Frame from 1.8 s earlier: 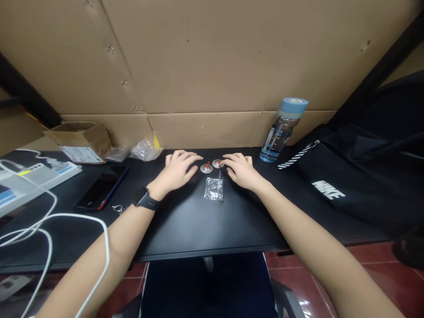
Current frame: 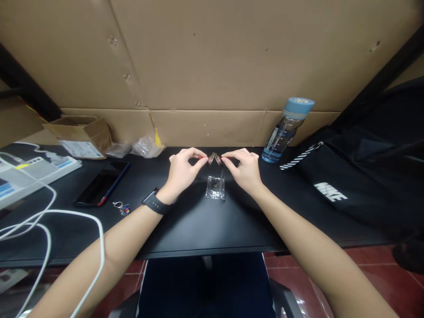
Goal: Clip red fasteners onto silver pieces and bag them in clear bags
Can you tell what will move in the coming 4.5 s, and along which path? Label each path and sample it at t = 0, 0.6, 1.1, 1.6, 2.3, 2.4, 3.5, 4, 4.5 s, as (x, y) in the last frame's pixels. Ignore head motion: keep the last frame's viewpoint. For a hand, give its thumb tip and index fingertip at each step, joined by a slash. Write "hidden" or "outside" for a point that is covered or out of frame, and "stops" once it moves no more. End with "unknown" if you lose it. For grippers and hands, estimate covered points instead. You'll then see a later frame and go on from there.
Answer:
silver disc with red fastener: (211, 159) (213, 160) (213, 164) (219, 165) (228, 179) (229, 181) (229, 182) (227, 183) (225, 182)
silver disc with red fastener: (218, 160) (215, 160) (214, 164) (220, 164) (230, 179) (231, 181) (230, 182) (228, 183) (226, 182)
left hand: (207, 159)/(206, 160) (214, 160)/(209, 160) (216, 164)/(211, 164) (216, 169)/(215, 168) (215, 197)/(225, 188) (212, 193)/(222, 186) (212, 192)/(223, 187) (211, 192)/(222, 187) (211, 193)/(219, 181)
right hand: (224, 157)/(222, 160) (220, 162)/(213, 159) (216, 173)/(213, 163) (218, 174)/(220, 157) (231, 186)/(227, 177) (232, 189)/(229, 182) (232, 186)/(228, 185) (228, 187)/(224, 183) (227, 189)/(224, 178)

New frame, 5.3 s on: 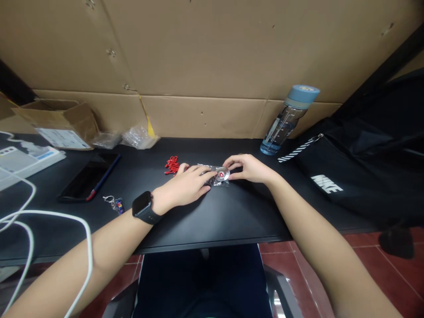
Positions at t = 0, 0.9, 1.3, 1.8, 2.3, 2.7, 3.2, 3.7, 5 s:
silver disc with red fastener: (223, 175) (220, 176) (218, 175) (213, 173) (207, 171) (209, 169) (204, 167) (210, 169) (215, 172)
silver disc with red fastener: (224, 175) (221, 176) (219, 175) (214, 173) (209, 171) (211, 169) (206, 167) (211, 169) (216, 172)
small clear plastic bag: (217, 176) (216, 177) (218, 176) (218, 177) (211, 174) (210, 172) (207, 172) (213, 177) (215, 173)
left hand: (208, 186)/(218, 174) (209, 187)/(218, 174) (209, 188)/(220, 172) (209, 188)/(219, 174) (206, 184)/(210, 164) (210, 193)/(216, 187) (210, 199)/(218, 189) (200, 193)/(213, 194) (204, 179)/(205, 174)
right hand: (228, 181)/(224, 170) (225, 181)/(221, 169) (222, 177)/(222, 170) (216, 174)/(218, 169) (216, 174)/(215, 168) (215, 171)/(215, 167) (210, 170)/(211, 164) (226, 171)/(220, 169) (225, 177)/(225, 178)

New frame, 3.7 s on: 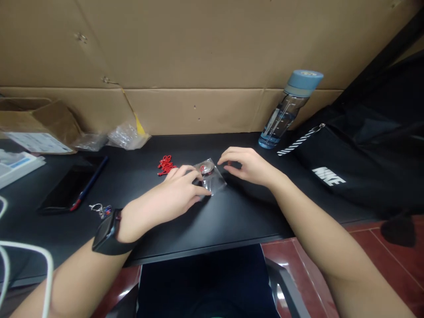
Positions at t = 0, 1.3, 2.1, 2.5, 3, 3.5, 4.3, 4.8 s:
silver disc with red fastener: (207, 168) (213, 171) (210, 171) (210, 172) (212, 171) (211, 172) (203, 157) (183, 147)
silver disc with red fastener: (208, 168) (214, 171) (211, 171) (211, 172) (213, 171) (212, 172) (205, 157) (185, 147)
small clear plastic bag: (211, 177) (213, 172) (209, 171) (210, 172) (212, 173) (210, 172) (203, 156) (162, 143)
left hand: (197, 195)/(211, 195) (201, 179)/(202, 173) (200, 168)/(205, 163) (201, 169)/(207, 168) (209, 179)/(209, 169) (207, 177)/(209, 166) (192, 157)/(196, 156) (161, 146)/(162, 146)
right hand: (225, 169)/(217, 168) (223, 175)/(223, 177) (219, 170)/(214, 160) (221, 172)/(211, 170) (219, 180)/(211, 170) (216, 174)/(212, 171) (220, 164)/(215, 156) (223, 161)/(219, 161)

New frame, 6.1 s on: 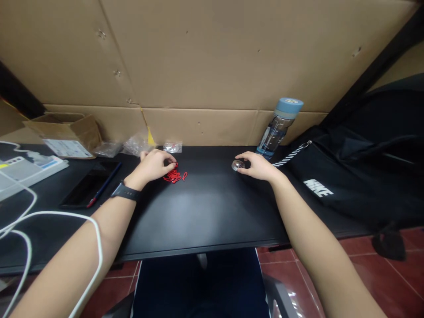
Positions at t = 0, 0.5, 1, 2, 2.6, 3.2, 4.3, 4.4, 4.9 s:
round silver disc: (238, 164) (237, 165) (235, 163) (227, 165) (209, 171) (207, 173) (204, 170) (207, 169) (210, 169)
red fastener: hidden hidden (179, 166) (181, 162) (208, 171) (206, 173) (203, 172) (209, 172) (210, 172)
left hand: (175, 164)/(175, 164) (176, 166)/(177, 164) (176, 163)/(180, 153) (176, 162)/(180, 159) (207, 172)/(208, 171) (208, 175)/(209, 174) (207, 172)/(208, 174) (206, 170)/(208, 173) (209, 175)/(209, 176)
right hand: (239, 169)/(235, 159) (239, 169)/(235, 163) (236, 166)/(233, 159) (227, 172)/(224, 164) (211, 180)/(211, 163) (208, 182)/(209, 166) (206, 180)/(208, 165) (208, 174)/(209, 164) (214, 177)/(213, 163)

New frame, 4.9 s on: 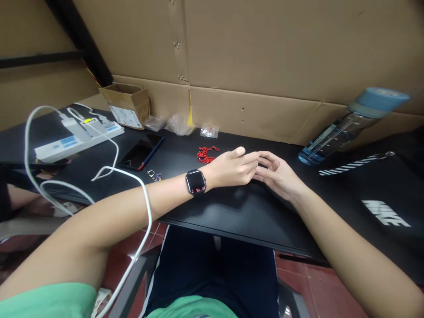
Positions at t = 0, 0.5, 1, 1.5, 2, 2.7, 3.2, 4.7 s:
round silver disc: (255, 161) (257, 161) (253, 164) (255, 164) (250, 163) (252, 162) (252, 164) (244, 169)
red fastener: (260, 158) (267, 157) (275, 157) (266, 156) (253, 156) (266, 154) (265, 156) (266, 164)
left hand: (251, 167)/(249, 168) (252, 163)/(253, 166) (251, 165)/(252, 168) (251, 163)/(251, 164) (247, 163)/(247, 166) (248, 171)/(257, 153) (248, 168)/(254, 156) (244, 177)/(250, 163)
right hand: (256, 170)/(256, 156) (259, 166)/(259, 154) (258, 177)/(261, 155) (260, 169)/(259, 153) (253, 175)/(258, 155) (257, 168)/(260, 153) (255, 161)/(251, 163) (257, 168)/(257, 170)

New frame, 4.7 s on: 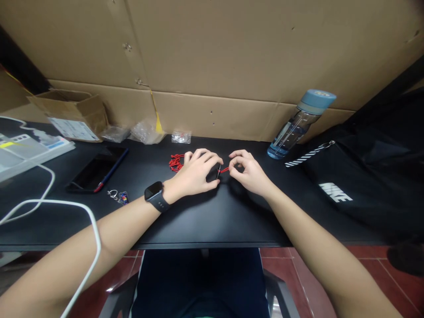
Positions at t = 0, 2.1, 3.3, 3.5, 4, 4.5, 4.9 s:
round silver disc: (218, 172) (215, 163) (215, 163) (215, 163) (215, 163) (215, 163) hidden
red fastener: (225, 170) (244, 165) hidden hidden hidden hidden hidden
round silver disc: hidden (248, 161) (233, 160) (231, 160) (230, 163) stops
red fastener: hidden hidden (217, 162) (221, 162) (227, 166) (223, 165) (220, 165)
left hand: (218, 180)/(222, 166) (210, 169)/(219, 137) (224, 164)/(222, 164) (225, 165)/(225, 165) (226, 166)/(226, 167) (225, 165)/(227, 164) (222, 165)/(223, 167)
right hand: (230, 169)/(230, 172) (249, 165)/(246, 158) (236, 168)/(233, 151) (235, 170)/(231, 151) (233, 175)/(230, 154) (231, 176)/(229, 155) (226, 175)/(226, 156)

